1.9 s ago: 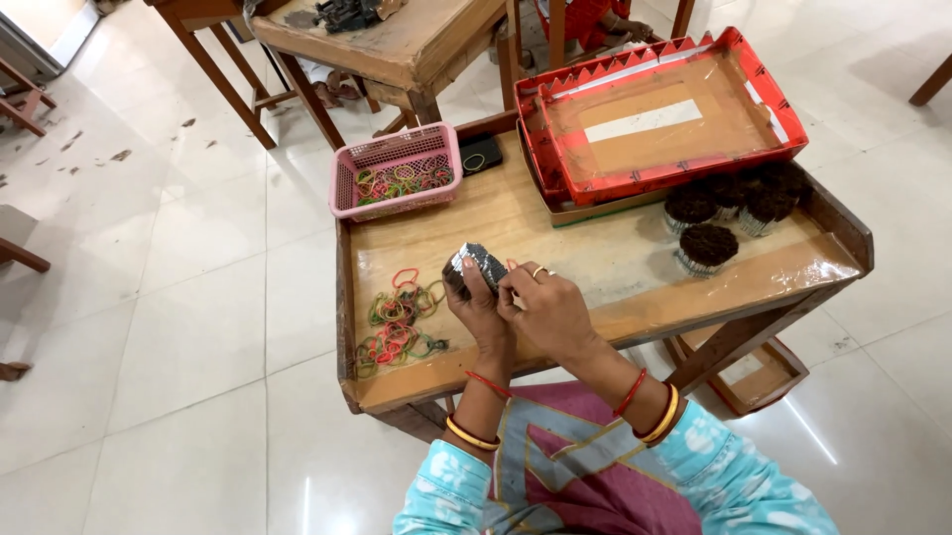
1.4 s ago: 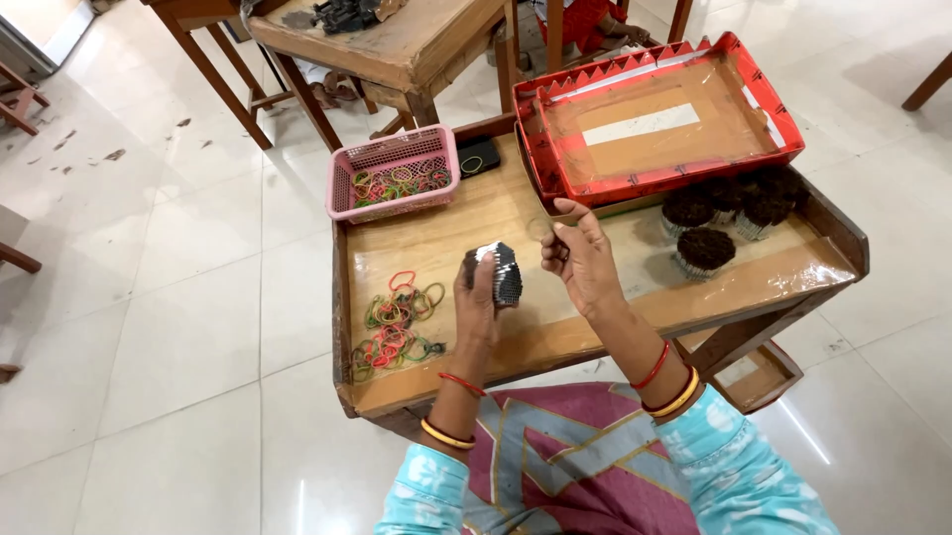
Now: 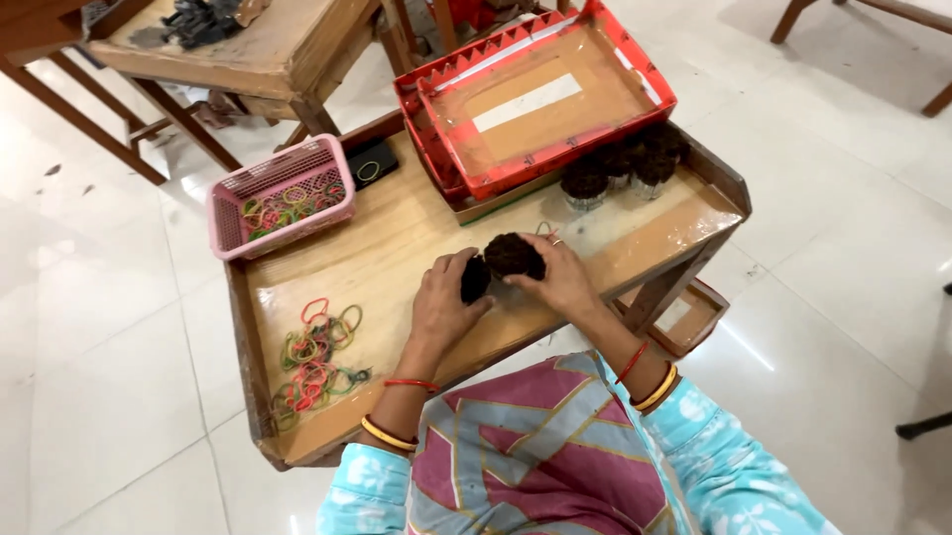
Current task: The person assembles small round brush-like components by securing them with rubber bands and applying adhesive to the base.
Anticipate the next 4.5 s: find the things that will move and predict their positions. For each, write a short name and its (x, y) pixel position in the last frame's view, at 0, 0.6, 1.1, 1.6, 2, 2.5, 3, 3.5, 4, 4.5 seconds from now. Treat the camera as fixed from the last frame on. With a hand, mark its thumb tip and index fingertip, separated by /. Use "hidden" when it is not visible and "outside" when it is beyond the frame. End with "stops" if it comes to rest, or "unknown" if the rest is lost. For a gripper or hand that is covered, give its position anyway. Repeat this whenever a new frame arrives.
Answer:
round bundle of dark brushes with metal ferrules: (474, 279) (444, 289) (444, 289) (444, 289) (444, 289) (444, 289) (496, 270) (475, 260) (414, 254) (388, 261)
round bundle of dark brushes with metal ferrules: (513, 257) (486, 269) (486, 269) (486, 269) (486, 269) (486, 269) (517, 273) (484, 276) (446, 280) (431, 277)
yellowish rubber band: (544, 230) (474, 250) (477, 227) (469, 254) (473, 256) hidden hidden hidden hidden hidden
left hand: (490, 304)/(473, 249) (461, 242)/(467, 239) (437, 230)/(442, 234) (412, 274)/(421, 283) (428, 262)/(435, 269) (427, 261)/(425, 241) (493, 298)/(496, 249) (490, 272)/(462, 230) (413, 257)/(432, 242) (407, 257)/(392, 248)
right hand: (509, 280)/(522, 234) (497, 230)/(482, 215) (523, 206)/(514, 219) (511, 230)/(506, 239) (496, 241)/(494, 248) (502, 249)/(498, 242) (516, 291)/(505, 262) (503, 253)/(498, 257) (518, 219)/(519, 212) (449, 286)/(448, 273)

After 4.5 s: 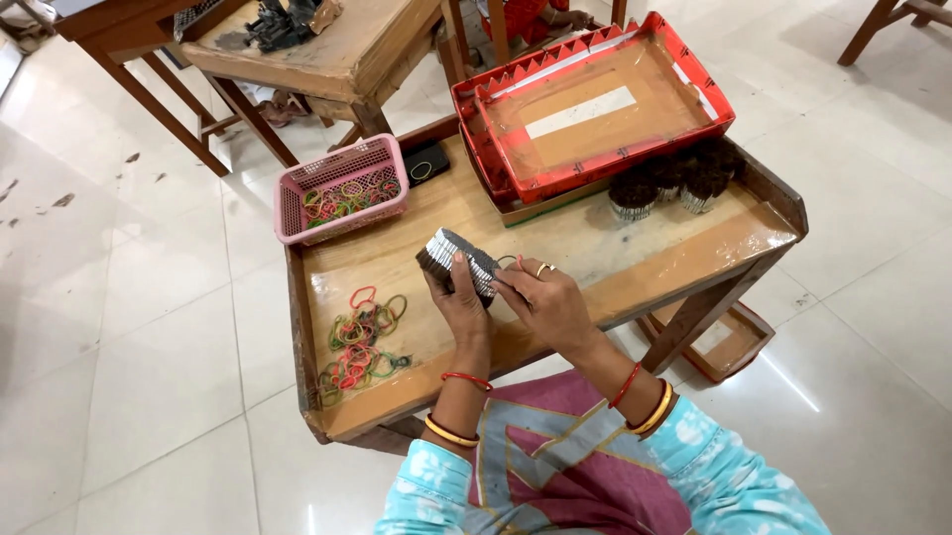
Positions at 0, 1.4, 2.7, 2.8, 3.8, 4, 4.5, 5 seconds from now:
round bundle of dark brushes with metal ferrules: (445, 256) (485, 264) (458, 259) stops
round bundle of dark brushes with metal ferrules: (632, 196) (632, 196) (632, 196) (636, 199) (540, 305) (540, 305) (535, 291) (534, 292)
round bundle of dark brushes with metal ferrules: (704, 187) (704, 187) (707, 194) (703, 196) (581, 284) (567, 289) (577, 279) (576, 281)
small bundle of dark brushes with metal ferrules: (668, 178) (668, 178) (668, 178) (668, 178) (536, 263) (519, 271) (526, 251) (523, 248)
small bundle of dark brushes with metal ferrules: (716, 156) (716, 156) (710, 160) (703, 163) (563, 243) (546, 248) (556, 239) (556, 239)
dark green rubber band: (506, 263) hidden (756, 156) (746, 160) (595, 231) (576, 234) (600, 239) (606, 219)
left hand: (458, 255)/(444, 246) (468, 247)/(452, 226) (628, 253)/(606, 193) (639, 243)/(615, 178) (511, 333)/(508, 299) (476, 327)/(470, 304) (539, 315)/(509, 244) (525, 272)/(512, 228)
right hand: (498, 286)/(499, 272) (512, 243)/(506, 226) (736, 157)/(736, 149) (733, 157)/(729, 155) (589, 241)/(577, 232) (572, 243)/(561, 234) (597, 247)/(584, 239) (594, 234)/(587, 231)

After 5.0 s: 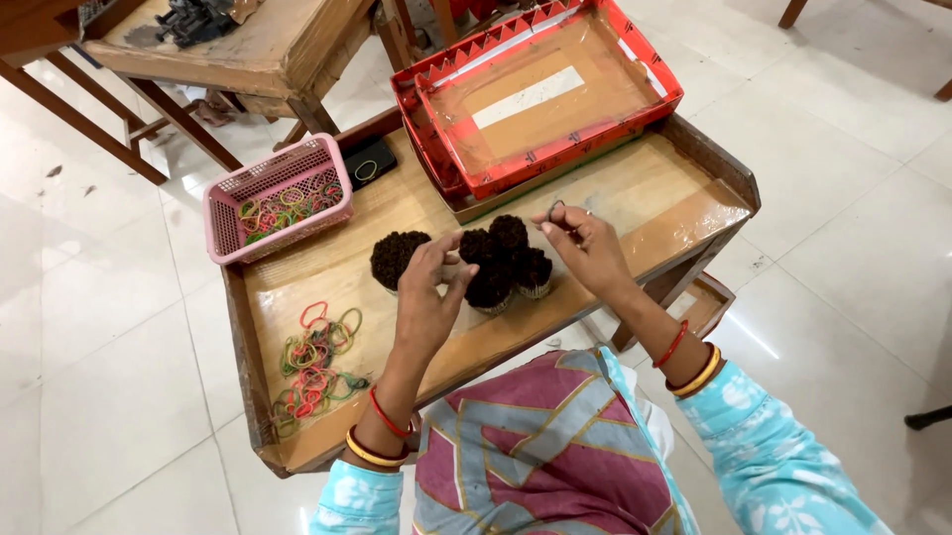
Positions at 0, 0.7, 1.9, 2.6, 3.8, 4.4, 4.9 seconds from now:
round bundle of dark brushes with metal ferrules: (489, 291) (489, 291) (489, 291) (489, 291) (528, 287) stops
red rubber band: hidden (535, 273) (614, 215) stops
dark green rubber band: (558, 210) (518, 257) (510, 263) (502, 269) hidden hidden hidden
left hand: (478, 274)/(460, 230) (485, 268)/(494, 272) (450, 286)/(456, 297) (469, 278)/(472, 278) (546, 306)/(539, 261) (549, 298)/(550, 278) (540, 288)/(535, 280)
right hand: (548, 226)/(541, 223) (558, 253)/(546, 260) (577, 236)/(569, 245) (537, 254)/(533, 258) (564, 282)/(561, 270) (568, 274)/(568, 264) (545, 300)/(552, 288)

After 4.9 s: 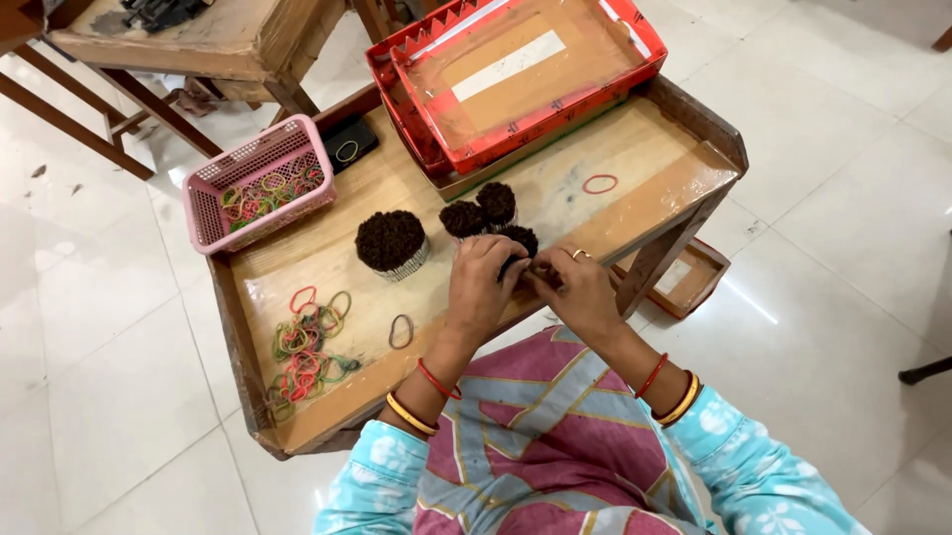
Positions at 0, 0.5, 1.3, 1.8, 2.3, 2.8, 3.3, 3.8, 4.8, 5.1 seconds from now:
round bundle of dark brushes with metal ferrules: (506, 265) (497, 260) (483, 253) (483, 253) (509, 249) (533, 247) (496, 254) (451, 259) (411, 252) (407, 254)
round bundle of dark brushes with metal ferrules: (521, 241) (521, 241) (521, 241) (521, 241) (531, 236) (546, 236) hidden hidden hidden hidden
yellowish rubber band: hidden hidden hidden hidden hidden hidden hidden (480, 224) (451, 260) (451, 261)
left hand: (524, 263)/(518, 254) (430, 265)/(431, 263) (381, 261)/(376, 258) (387, 269)/(386, 259) (535, 258)/(522, 217) (553, 265)/(543, 219) (521, 262)/(490, 225) (417, 249)/(441, 229) (385, 253)/(386, 240) (382, 256)/(379, 241)
right hand: (530, 274)/(537, 262) (445, 280)/(442, 262) (405, 268)/(411, 266) (418, 283)/(417, 281) (570, 281)/(571, 275) (580, 256)/(579, 253) (533, 247)/(526, 251) (493, 219)/(484, 223) (447, 290)/(441, 277) (444, 295)/(441, 281)

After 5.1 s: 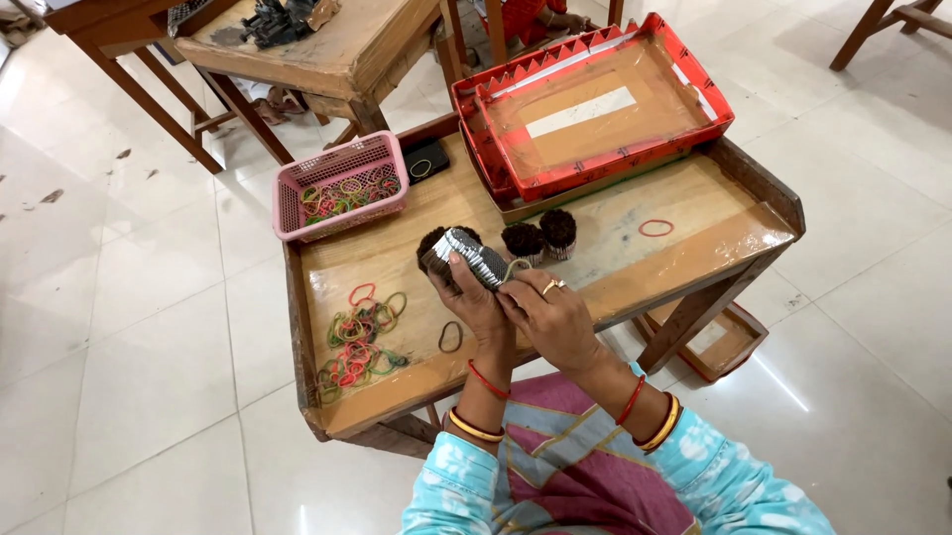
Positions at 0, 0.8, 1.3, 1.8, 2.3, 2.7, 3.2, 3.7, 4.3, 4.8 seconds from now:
round bundle of dark brushes with metal ferrules: (469, 262) (475, 266) (485, 267) (485, 267) (483, 264) (528, 277) (538, 279) (528, 290) (513, 290) (518, 286)
yellowish rubber band: (518, 269) (511, 271) (506, 273) (528, 252) (567, 238) hidden hidden hidden hidden (535, 263)
left hand: (453, 257)/(450, 244) (447, 263)/(469, 249) (451, 261)/(479, 247) (445, 259)/(479, 243) (440, 245)/(467, 235) (541, 300)/(529, 263) (552, 297)/(553, 261) (550, 308)/(542, 262) (538, 306)/(499, 254) (535, 298)/(534, 265)
right hand: (505, 300)/(506, 285) (493, 286)/(493, 270) (503, 248)/(501, 248) (552, 238)/(549, 229) (594, 239)/(584, 225) (560, 245)/(539, 236) (606, 262)/(571, 238) (577, 261)/(563, 243) (548, 266)/(541, 254) (559, 271)/(550, 262)

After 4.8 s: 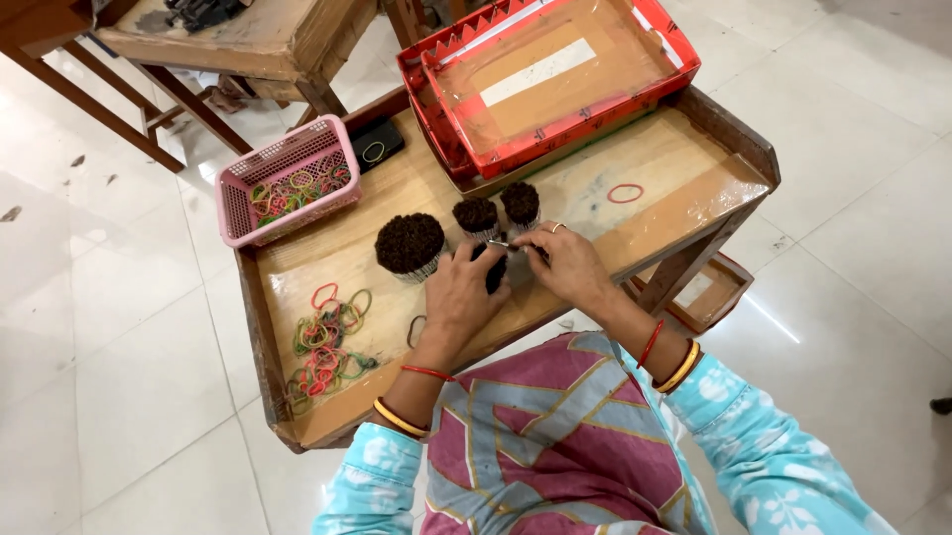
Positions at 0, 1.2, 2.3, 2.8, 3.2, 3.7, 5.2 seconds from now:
round bundle of dark brushes with metal ferrules: (489, 269) (478, 280) (478, 280) (478, 280) (488, 275) (450, 291) (474, 271)
yellowish rubber band: (503, 245) (489, 226) (467, 253) hidden hidden hidden hidden
left hand: (506, 282)/(501, 247) (476, 211)/(483, 215) (438, 257)/(440, 263) (431, 273)/(444, 263) (505, 295)/(494, 262) (483, 298)/(456, 276) (481, 302)/(432, 231)
right hand: (529, 251)/(518, 242) (524, 200)/(512, 212) (492, 237)/(491, 247) (497, 254)/(490, 247) (521, 243)/(509, 238) (486, 288)/(483, 292) (496, 292)/(487, 248)

